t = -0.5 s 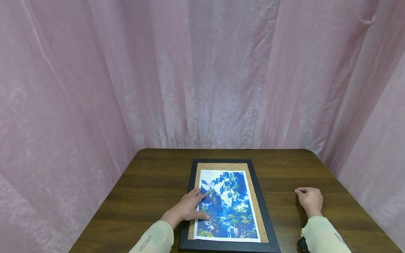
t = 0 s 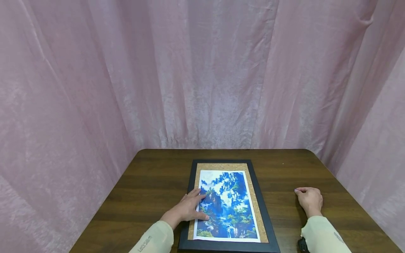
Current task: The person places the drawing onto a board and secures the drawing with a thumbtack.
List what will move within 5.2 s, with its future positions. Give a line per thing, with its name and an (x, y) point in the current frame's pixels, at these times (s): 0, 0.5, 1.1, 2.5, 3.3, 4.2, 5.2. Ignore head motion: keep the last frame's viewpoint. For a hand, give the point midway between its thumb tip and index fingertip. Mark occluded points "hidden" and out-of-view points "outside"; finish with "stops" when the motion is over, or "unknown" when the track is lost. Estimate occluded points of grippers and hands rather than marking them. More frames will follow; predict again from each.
right hand: (294, 190) (294, 190) (294, 190) (299, 185) (300, 183) (298, 184) (293, 183)

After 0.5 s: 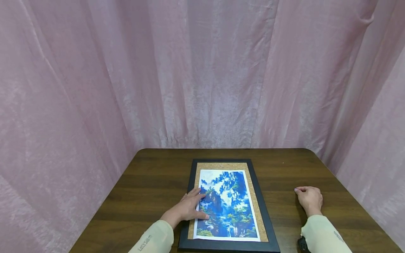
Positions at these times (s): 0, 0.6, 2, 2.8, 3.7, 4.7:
right hand: (294, 189) (294, 189) (298, 184) (299, 182) (298, 183) (293, 182)

